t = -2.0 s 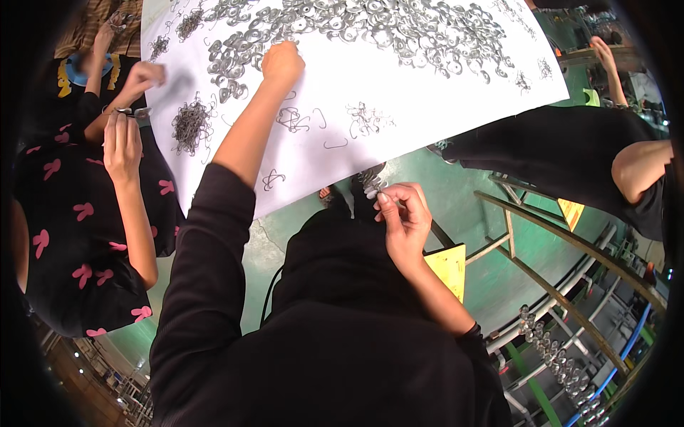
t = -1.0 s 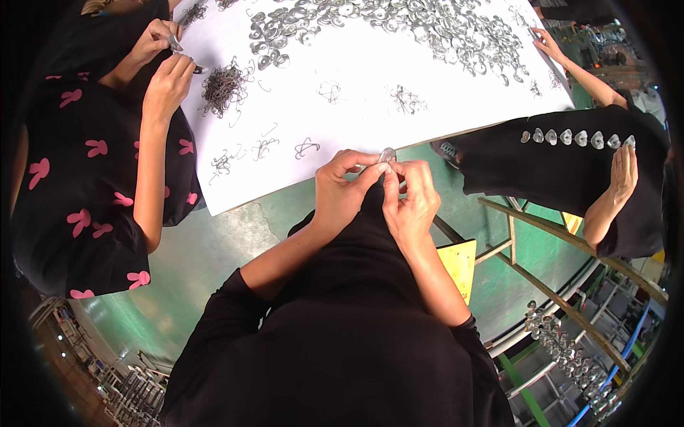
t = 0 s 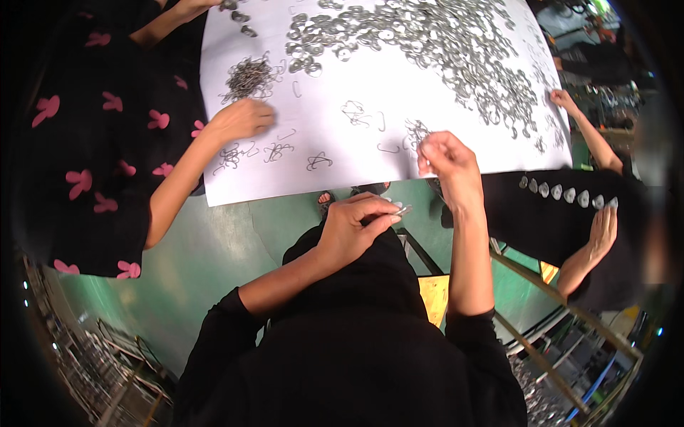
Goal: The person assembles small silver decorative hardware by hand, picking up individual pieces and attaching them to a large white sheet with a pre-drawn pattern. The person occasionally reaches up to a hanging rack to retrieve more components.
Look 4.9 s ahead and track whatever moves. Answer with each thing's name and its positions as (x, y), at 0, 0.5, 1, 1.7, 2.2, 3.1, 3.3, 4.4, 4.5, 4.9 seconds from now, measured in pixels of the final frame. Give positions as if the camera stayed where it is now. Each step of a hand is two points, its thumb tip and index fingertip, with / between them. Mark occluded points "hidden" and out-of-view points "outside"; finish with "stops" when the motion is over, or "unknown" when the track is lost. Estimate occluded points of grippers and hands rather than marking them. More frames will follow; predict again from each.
chain of silver discs and hooks: (398, 209) (410, 203) (518, 272) (523, 406) (510, 416) (514, 397) (513, 389) hidden hidden hidden
left hand: (392, 219)/(394, 210) (431, 233)/(437, 226) (507, 239)/(515, 235) (525, 216)/(527, 214) (531, 215)/(534, 213) (518, 207)/(520, 203) (500, 196)/(502, 193) (345, 173)/(351, 167) (326, 168)/(331, 162) (314, 163)/(318, 154)
right hand: (422, 145)/(421, 143) (461, 232)/(461, 230) (585, 390)/(590, 381) outside outside unknown

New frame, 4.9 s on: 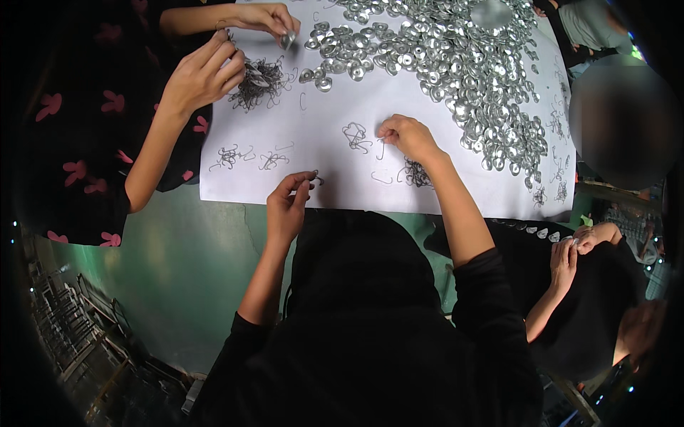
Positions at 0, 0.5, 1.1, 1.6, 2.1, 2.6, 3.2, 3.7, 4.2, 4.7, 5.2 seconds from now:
chain of silver discs and hooks: hidden hidden hidden hidden (390, 111) (388, 104) (439, 108) (425, 112) (404, 95) (341, 92) (373, 92)
left hand: (307, 181)/(313, 173) (315, 151)/(321, 143) (323, 127)/(327, 119) (406, 71)/(407, 56) (390, 98)/(396, 103) (392, 117)/(391, 106) (401, 104)/(405, 83) (402, 75)/(397, 75) (399, 97)/(398, 91) (339, 92)/(334, 86) (365, 101)/(364, 93)
right hand: (385, 135)/(384, 133) (367, 122)/(372, 123) (363, 142)/(364, 137) (398, 160)/(398, 156) (427, 113)/(424, 113) (407, 110)/(406, 108) (440, 108)/(441, 108) (425, 115)/(426, 112) (401, 111)/(403, 106) (353, 149)/(357, 146) (390, 83)/(398, 77)

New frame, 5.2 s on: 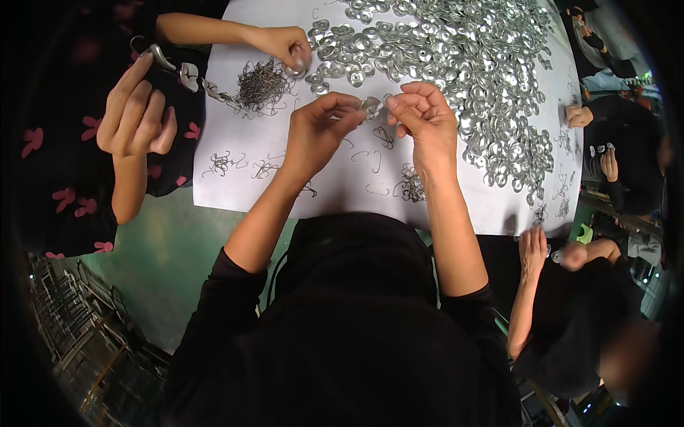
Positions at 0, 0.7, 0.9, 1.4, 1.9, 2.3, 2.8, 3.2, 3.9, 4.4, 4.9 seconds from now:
chain of silver discs and hooks: (371, 108) (417, 106) (425, 105) (400, 98) (403, 109) (400, 104) (362, 98) (360, 99) (394, 99) (422, 94) (408, 85)
left hand: (361, 117)/(361, 107) (358, 93)/(356, 86) (357, 77)/(355, 67) (398, 87)/(405, 77) (401, 92)/(413, 80) (399, 92)/(411, 79) (356, 85)/(370, 70) (353, 93)/(358, 71) (389, 92)/(399, 76) (359, 77)/(351, 66) (396, 80)/(396, 77)
right hand: (389, 100)/(399, 91) (432, 98)/(436, 92) (437, 100)/(441, 94) (410, 105)/(412, 100) (412, 102)/(415, 99) (401, 108)/(407, 105) (383, 154)/(394, 151) (379, 142)/(384, 143) (415, 85)/(415, 80) (437, 87)/(441, 86) (421, 92)/(424, 91)

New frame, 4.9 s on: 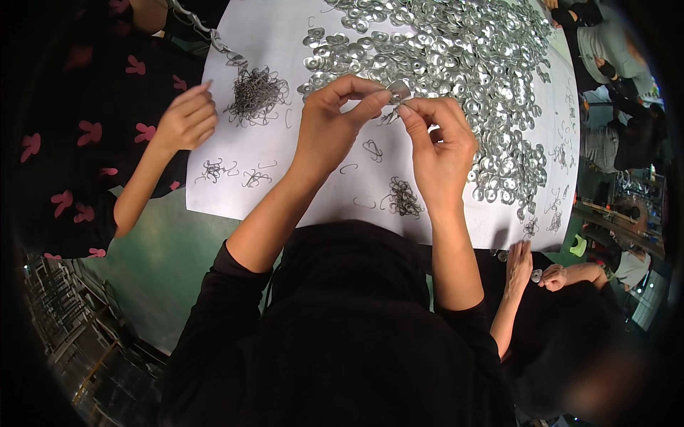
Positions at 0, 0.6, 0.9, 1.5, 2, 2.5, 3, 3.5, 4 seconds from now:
chain of silver discs and hooks: (393, 102) (356, 96) (343, 108) (379, 118) (400, 117) (373, 108) (360, 125) (358, 121) (370, 124)
left hand: (382, 97)/(382, 94) (347, 100)/(346, 92) (336, 102)/(335, 97) (355, 92)/(356, 87) (317, 104)/(304, 93) (367, 81)/(383, 69) (364, 94)/(380, 64) (368, 97)/(370, 57) (373, 101)/(380, 60)
right hand: (406, 110)/(409, 110) (374, 148)/(378, 146) (373, 140)/(372, 140) (401, 98)/(403, 95) (411, 107)/(417, 103) (374, 119)/(380, 115) (387, 118)/(391, 113) (380, 149)/(384, 148) (405, 108)/(399, 105)

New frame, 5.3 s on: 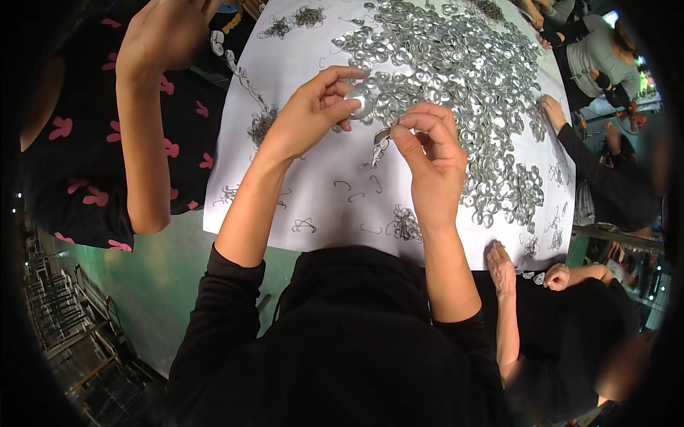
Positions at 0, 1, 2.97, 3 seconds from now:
chain of silver discs and hooks: (381, 145) (374, 129) (431, 306) (428, 317)
left hand: (358, 97)/(366, 85) (364, 111)/(381, 72) (333, 124)/(331, 115) (330, 124)/(330, 114)
right hand: (390, 132)/(396, 128) (390, 138)/(395, 134) (516, 352)/(535, 312) (507, 364)/(527, 328)

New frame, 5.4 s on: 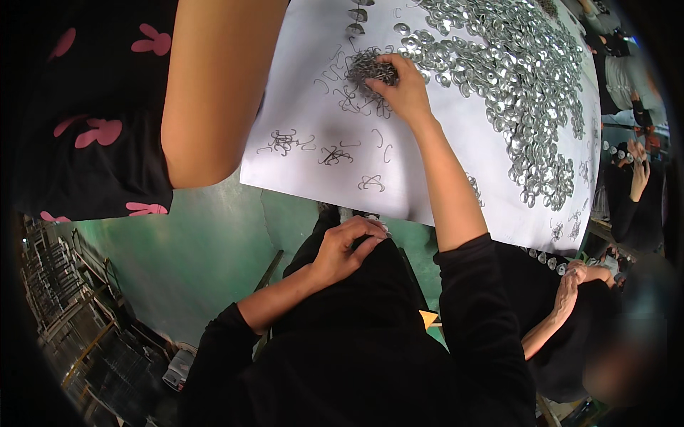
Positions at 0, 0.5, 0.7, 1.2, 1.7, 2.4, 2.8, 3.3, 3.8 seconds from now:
chain of silver discs and hooks: (379, 227) (379, 234) (378, 238) (376, 250) (380, 243) (386, 242) (383, 238) (379, 238) (376, 238)
large clump of wire hooks: (373, 73) (396, 84) stops
left hand: (377, 241)/(382, 235) (374, 244)/(378, 239) (373, 246)/(377, 241) (369, 254)/(372, 250) (373, 251)/(378, 248) (377, 246)/(382, 244) (377, 244)/(381, 240) (374, 244)/(377, 240) (371, 243)/(375, 239)
right hand: (370, 83)/(379, 60) (392, 126)/(398, 115) (375, 137)/(381, 136) (380, 133)/(384, 133) (384, 154)/(384, 151) (446, 177)/(449, 171) (376, 173)/(379, 170) (356, 146)/(360, 141) (367, 125)/(357, 110)

